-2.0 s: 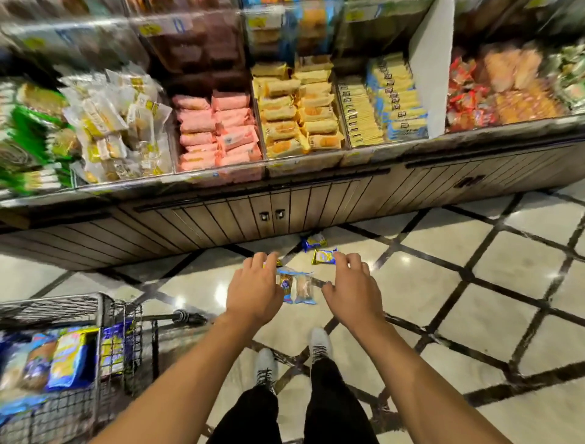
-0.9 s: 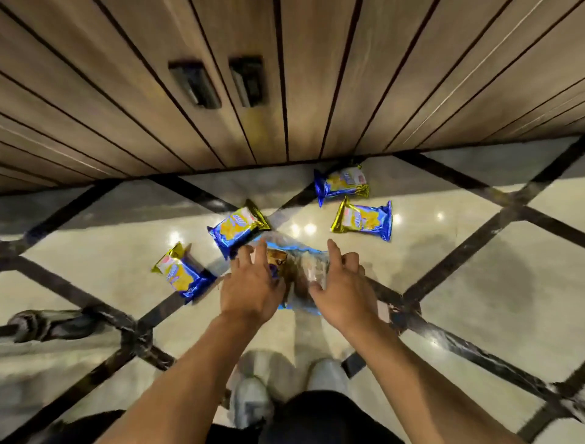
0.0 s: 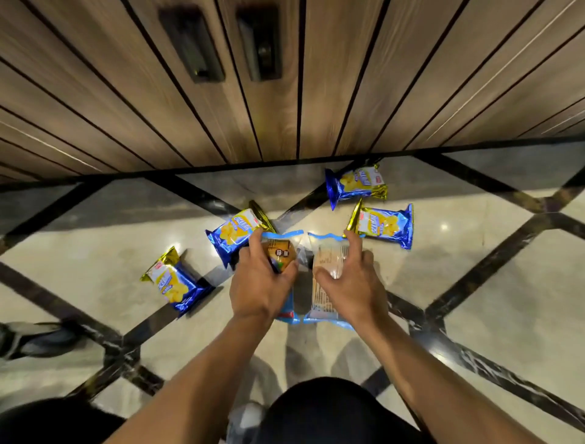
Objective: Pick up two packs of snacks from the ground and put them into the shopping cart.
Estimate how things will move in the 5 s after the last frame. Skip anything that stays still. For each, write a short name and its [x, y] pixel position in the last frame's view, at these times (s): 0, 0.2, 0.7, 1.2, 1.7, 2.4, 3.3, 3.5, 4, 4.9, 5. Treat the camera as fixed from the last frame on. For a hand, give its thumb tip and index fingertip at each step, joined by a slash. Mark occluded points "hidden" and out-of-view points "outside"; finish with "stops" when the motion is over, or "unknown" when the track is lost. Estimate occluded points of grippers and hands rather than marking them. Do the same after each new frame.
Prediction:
clear bread pack with light blue edges: [328, 277] [354, 271] hidden hidden hidden hidden hidden hidden hidden hidden hidden
left hand: [296, 260]/[260, 228] [301, 241]/[242, 198] unknown
right hand: [320, 266]/[349, 230] [341, 251]/[385, 196] unknown

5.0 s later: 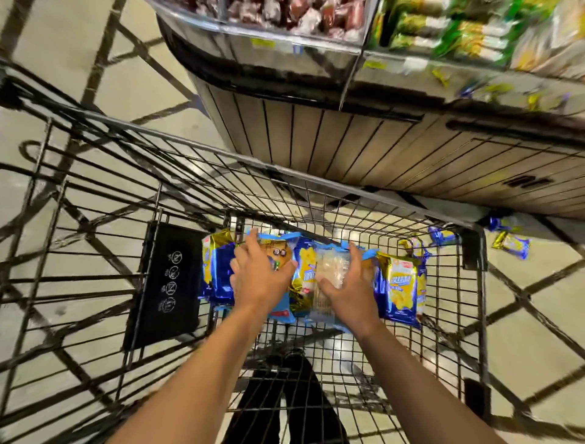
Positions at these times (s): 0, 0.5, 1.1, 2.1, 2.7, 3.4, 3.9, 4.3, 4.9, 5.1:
left hand: [295, 259]/[252, 228] [293, 272]/[249, 233] [336, 275]/[327, 230] outside outside outside outside outside outside outside
right hand: [313, 276]/[349, 240] [317, 285]/[353, 248] [392, 295]/[399, 270] outside outside outside outside outside outside outside

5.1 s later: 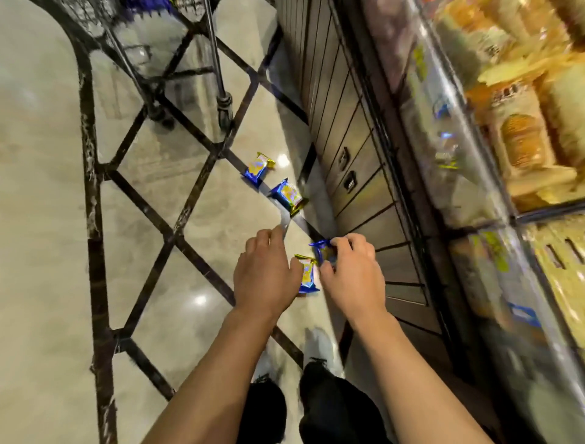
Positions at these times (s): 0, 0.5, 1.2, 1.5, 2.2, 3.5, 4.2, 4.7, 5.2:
blue and gold cracker pack: [306, 275] [306, 275] [307, 269] [293, 258] outside hidden outside outside outside
blue and gold cracker pack: [324, 252] [324, 252] [320, 251] [314, 249] [83, 126] outside outside outside outside
left hand: [294, 256]/[280, 226] [305, 269]/[294, 250] [313, 276]/[300, 254] [302, 264]/[284, 244] outside unknown
right hand: [325, 262]/[333, 242] [312, 259]/[316, 238] [316, 257]/[321, 237] [312, 251]/[314, 230] [60, 141]/[103, 21] outside unknown

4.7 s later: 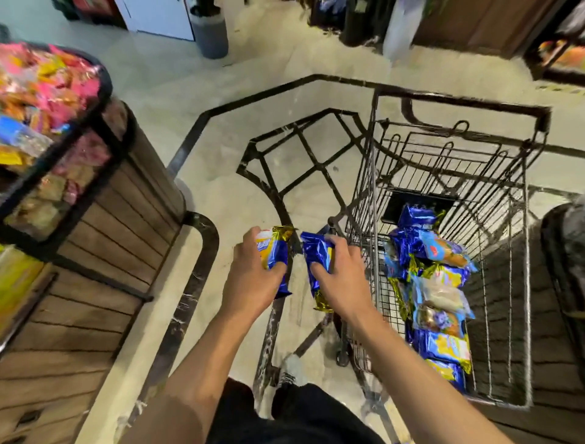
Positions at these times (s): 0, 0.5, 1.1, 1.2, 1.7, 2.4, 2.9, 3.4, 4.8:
blue and gold cracker pack: [273, 255] [331, 208] [405, 208] [412, 214] [427, 235] [406, 257] [417, 251] stops
blue and gold cracker pack: [320, 264] [359, 194] [424, 198] [440, 206] [479, 248] [452, 277] stops
left hand: [278, 262]/[259, 225] [338, 183]/[336, 151] [420, 174]/[432, 147] [431, 182]/[446, 157] [458, 211]/[476, 194] [439, 237]/[455, 225] [459, 222]/[471, 219] [483, 254]/[520, 261] outside
right hand: [314, 260]/[325, 233] [356, 189]/[375, 176] [423, 193]/[449, 193] [437, 200]/[464, 203] [477, 240]/[501, 252] [450, 266]/[474, 286] [476, 258]/[492, 269] [490, 290]/[517, 305] outside

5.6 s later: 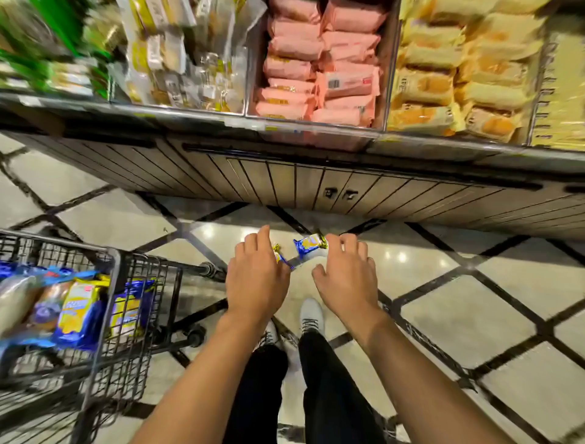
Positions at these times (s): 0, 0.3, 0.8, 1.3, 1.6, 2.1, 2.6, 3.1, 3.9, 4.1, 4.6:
blue and gold cracker pack: [279, 255] [279, 255] [279, 255] [274, 256] [272, 260] [273, 243] [257, 234] [149, 291] outside outside outside
blue and gold cracker pack: [310, 244] [310, 244] [310, 244] [308, 245] [306, 246] [303, 239] [290, 230] [197, 256] outside outside outside
left hand: [281, 259]/[263, 225] [288, 248]/[273, 225] [285, 258]/[273, 245] [282, 258]/[271, 247] [279, 262]/[270, 249] [277, 245]/[270, 231] [265, 239]/[250, 213] [163, 295]/[124, 259] outside outside outside
right hand: [321, 261]/[328, 235] [313, 248]/[320, 232] [304, 248]/[316, 237] [302, 245]/[321, 241] [299, 240]/[314, 237] [298, 243]/[303, 228] [284, 239]/[293, 205] [181, 272]/[173, 218] outside outside outside

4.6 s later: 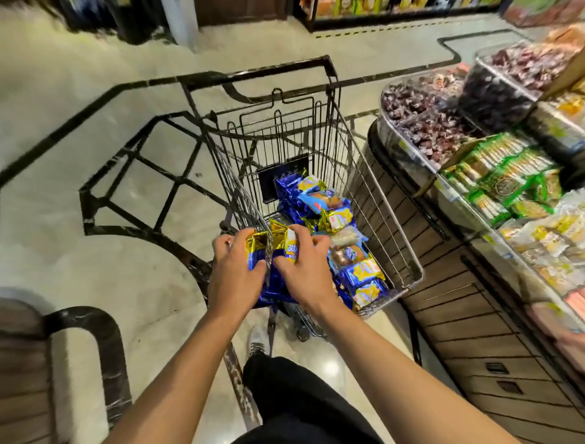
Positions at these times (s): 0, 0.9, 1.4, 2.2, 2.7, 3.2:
blue and gold cracker pack: [256, 258] [241, 150] [271, 145] [309, 165] [304, 172] [306, 161]
blue and gold cracker pack: [284, 254] [259, 157] [291, 157] [319, 172] [314, 179] [314, 169]
left hand: [261, 260]/[250, 228] [245, 154]/[248, 129] [273, 149]/[282, 129] [307, 168]/[313, 156] [303, 178]/[312, 166] [303, 162]/[314, 154]
right hand: [279, 259]/[290, 227] [254, 157]/[272, 137] [285, 157]/[306, 147] [313, 168]/[330, 168] [308, 173]/[328, 175] [314, 168]/[331, 168]

